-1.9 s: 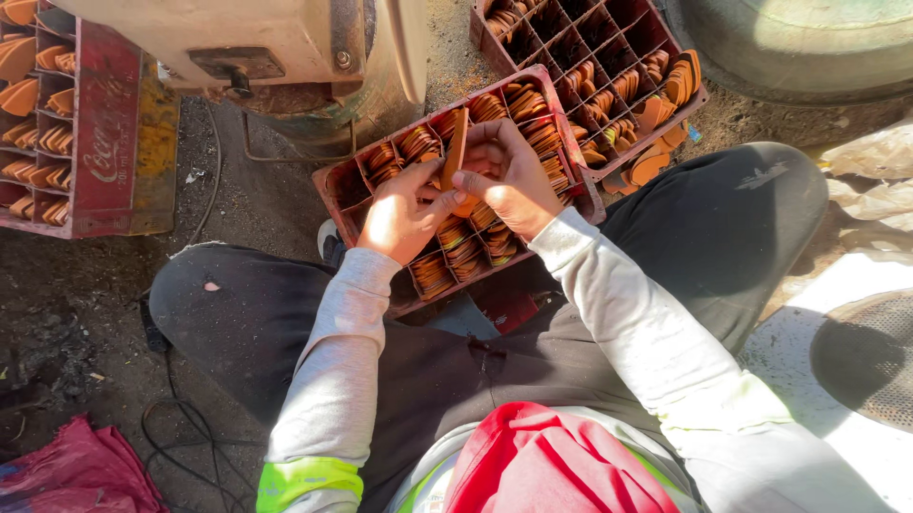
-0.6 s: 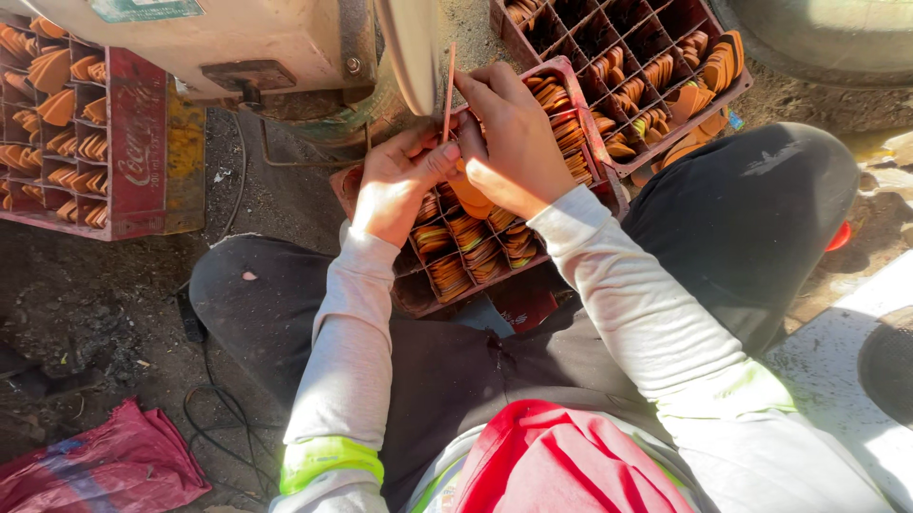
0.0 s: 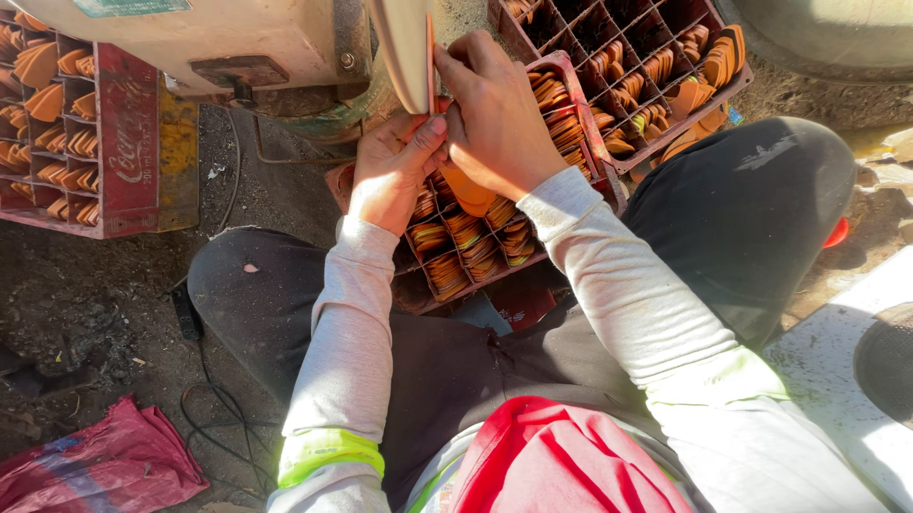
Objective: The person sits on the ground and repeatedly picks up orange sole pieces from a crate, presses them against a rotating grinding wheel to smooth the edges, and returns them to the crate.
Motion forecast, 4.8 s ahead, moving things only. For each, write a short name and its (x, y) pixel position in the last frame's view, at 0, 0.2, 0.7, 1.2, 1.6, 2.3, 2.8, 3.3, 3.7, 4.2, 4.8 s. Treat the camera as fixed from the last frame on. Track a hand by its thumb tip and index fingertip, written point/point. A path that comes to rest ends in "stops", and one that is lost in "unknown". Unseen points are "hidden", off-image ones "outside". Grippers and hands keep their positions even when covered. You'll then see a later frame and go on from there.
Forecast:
curved orange sole piece: (431, 64) (438, 114) (480, 154) (431, 63) (448, 136) (445, 134) (433, 81) (531, 191) (520, 199) (516, 209) (516, 209)
curved orange sole piece: (468, 190) (468, 190) (468, 190) (468, 190) (468, 190) (468, 190) (468, 190) (474, 186) (474, 177) (481, 153) (431, 76)
left hand: (438, 122)/(446, 112) (445, 168)/(450, 147) (465, 189)/(429, 141) (439, 119)/(457, 118) (450, 171)/(438, 160) (456, 169)/(459, 158) (447, 131)/(461, 120) (465, 199)/(472, 154) (455, 193)/(468, 161) (464, 182)/(485, 182) (445, 127)/(457, 121)
right hand: (450, 100)/(430, 42) (464, 154)/(432, 92) (492, 155)/(480, 110) (474, 96)/(434, 45) (500, 148)/(467, 129) (491, 163)/(448, 135) (458, 112)/(440, 64) (552, 172)/(548, 164) (544, 195)/(551, 178) (498, 146)/(494, 135) (467, 96)/(431, 50)

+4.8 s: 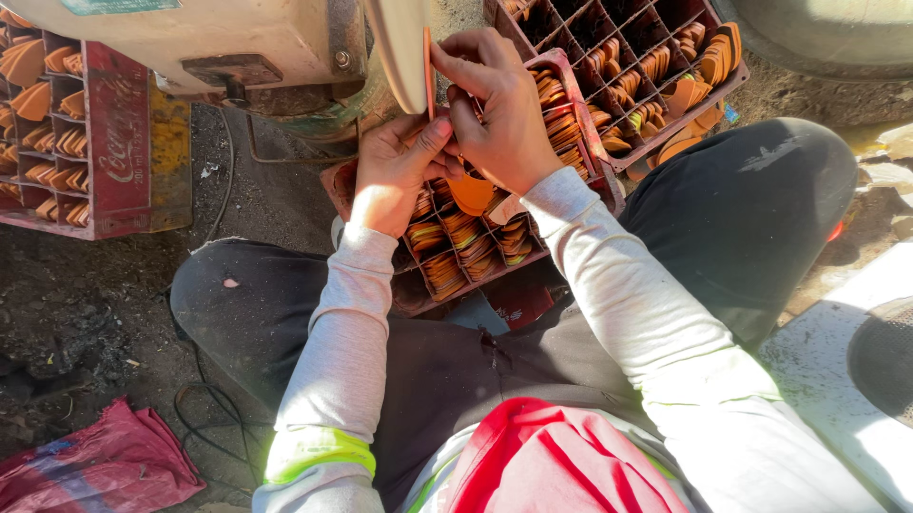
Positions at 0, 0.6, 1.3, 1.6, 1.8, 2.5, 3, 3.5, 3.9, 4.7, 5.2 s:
curved orange sole piece: (428, 74) (439, 92) (465, 128) (455, 99) (433, 74) (457, 149) (442, 91) (446, 132) (431, 67) (466, 152) (516, 208)
left hand: (442, 125)/(453, 118) (454, 146)/(455, 123) (483, 179)/(467, 163) (471, 153)/(462, 133) (446, 130)/(460, 121) (499, 197)/(471, 188) (454, 137)/(454, 115) (460, 165)/(454, 146) (447, 117)/(456, 110) (483, 186)/(460, 155) (453, 192)/(458, 158)
right hand: (463, 93)/(427, 47) (465, 115)/(444, 80) (461, 147)/(453, 130) (463, 114)/(454, 90) (469, 99)/(438, 53) (479, 150)/(468, 122) (474, 96)/(448, 81) (482, 142)/(453, 127) (467, 95)/(431, 50) (489, 143)/(468, 120) (533, 190)/(516, 191)

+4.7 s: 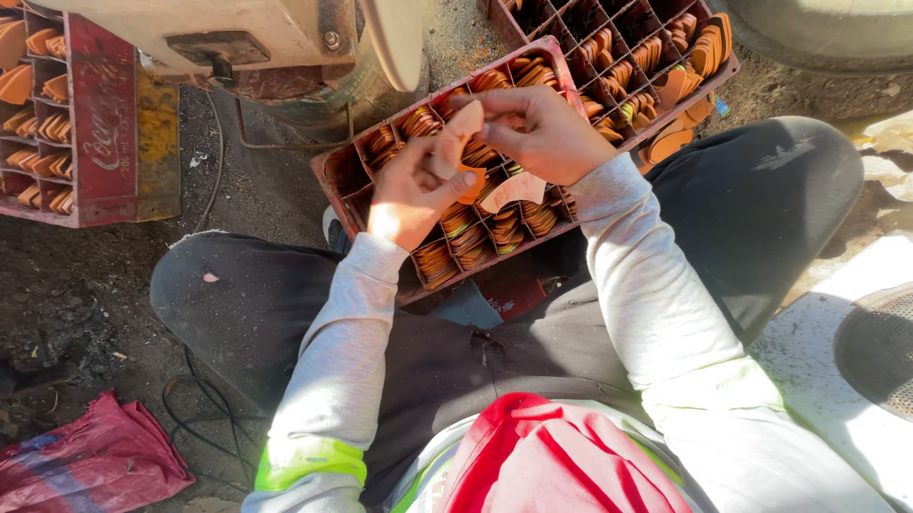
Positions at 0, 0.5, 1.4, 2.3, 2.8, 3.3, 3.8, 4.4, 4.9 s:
curved orange sole piece: (456, 137) (507, 198) stops
curved orange sole piece: (472, 182) (461, 174) (467, 166) (462, 99) (421, 48) (437, 97) (422, 85) (467, 131) (420, 42)
left hand: (476, 178)/(452, 147) (446, 185)/(451, 150) (464, 171)/(457, 169) (475, 165)/(454, 115) (436, 114)/(444, 94) (452, 156)/(437, 109) (441, 153)/(442, 121) (462, 164)/(438, 119) (438, 99)/(452, 94)
right hand: (482, 134)/(461, 111) (525, 184)/(509, 184) (477, 174)/(474, 156) (458, 119)/(480, 97) (443, 81)/(419, 25) (470, 131)/(441, 88) (471, 137)/(430, 68) (481, 128)/(471, 95) (465, 82)/(426, 34)

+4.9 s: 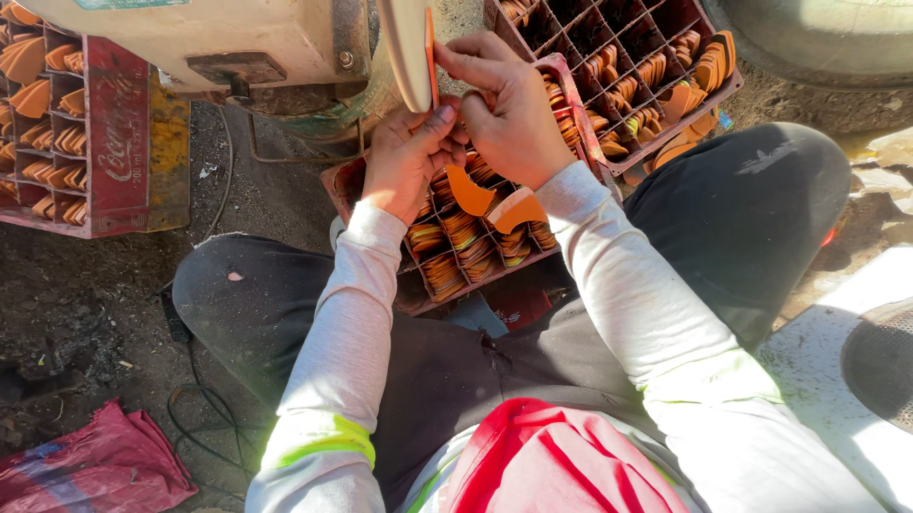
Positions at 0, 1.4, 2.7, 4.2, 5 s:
curved orange sole piece: (431, 60) (435, 82) (441, 102) (522, 196) (533, 207)
curved orange sole piece: (469, 191) (469, 191) (469, 191) (477, 187) (498, 179)
left hand: (445, 112)/(458, 107) (452, 131)/(458, 122) (456, 145)/(453, 122) (455, 197)/(483, 161) (473, 178)/(480, 193)
right hand: (472, 96)/(435, 50) (469, 113)/(438, 72) (486, 155)/(450, 110) (542, 218)/(538, 161) (510, 187)/(513, 167)

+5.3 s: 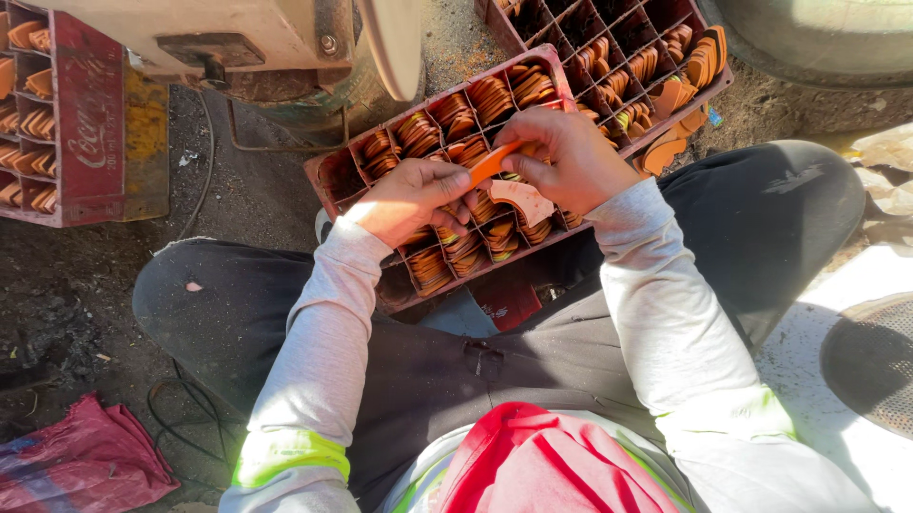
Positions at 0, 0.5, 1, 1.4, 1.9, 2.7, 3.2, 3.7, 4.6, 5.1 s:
curved orange sole piece: (489, 164) (421, 65) (446, 118) (420, 62) (437, 92) (443, 134) (449, 105) (425, 61) (429, 103) (449, 122)
left hand: (465, 176)/(476, 185) (428, 123)/(440, 104) (438, 170)/(424, 136) (432, 128)/(438, 107) (439, 149)/(433, 113) (480, 192)/(459, 173) (460, 158)/(445, 123) (435, 121)/(446, 108) (443, 157)/(447, 140) (464, 165)/(439, 127)
right hand: (503, 164)/(499, 142) (449, 96)/(430, 42) (467, 137)/(448, 112) (451, 93)/(421, 40) (465, 128)/(437, 77) (470, 153)/(456, 128) (495, 76)/(463, 70) (464, 100)/(429, 50) (464, 147)/(435, 105) (478, 135)/(456, 117)

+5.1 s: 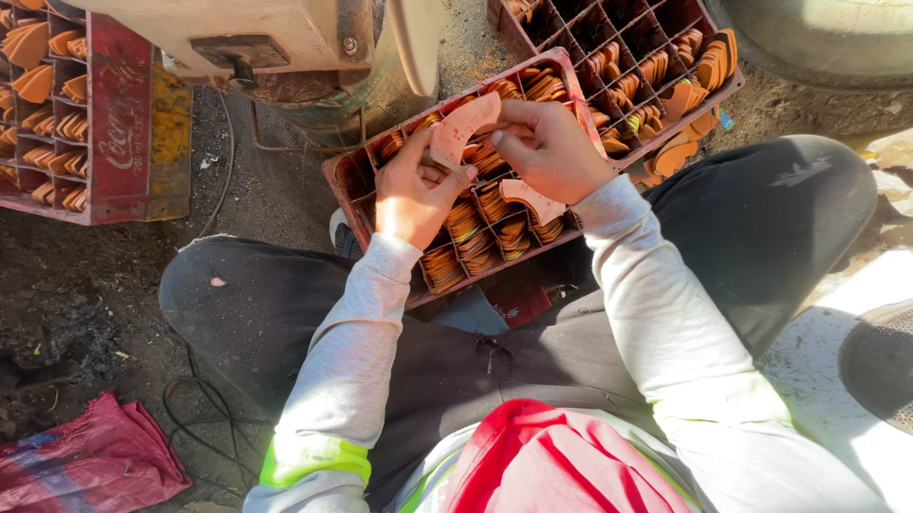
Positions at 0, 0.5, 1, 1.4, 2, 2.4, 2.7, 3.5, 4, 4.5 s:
curved orange sole piece: (462, 125) (440, 55) (451, 158) (468, 130) (534, 200) (522, 192) (472, 173) (448, 158) (586, 37) (565, 86)
left hand: (476, 168)/(452, 132) (451, 109)/(460, 105) (468, 192)/(453, 158) (480, 176)/(455, 139) (484, 215)/(465, 201) (494, 201)/(476, 178) (459, 158)/(468, 145) (453, 159)/(451, 137) (429, 204)/(427, 183) (443, 232)/(439, 214)
right hand: (490, 138)/(468, 121) (471, 83)/(440, 40) (477, 178)/(455, 154) (498, 135)/(477, 92) (546, 197)/(544, 181) (529, 217)/(540, 195) (472, 202)/(482, 161) (454, 193)/(463, 169) (587, 36)/(594, 18) (567, 97)/(578, 73)

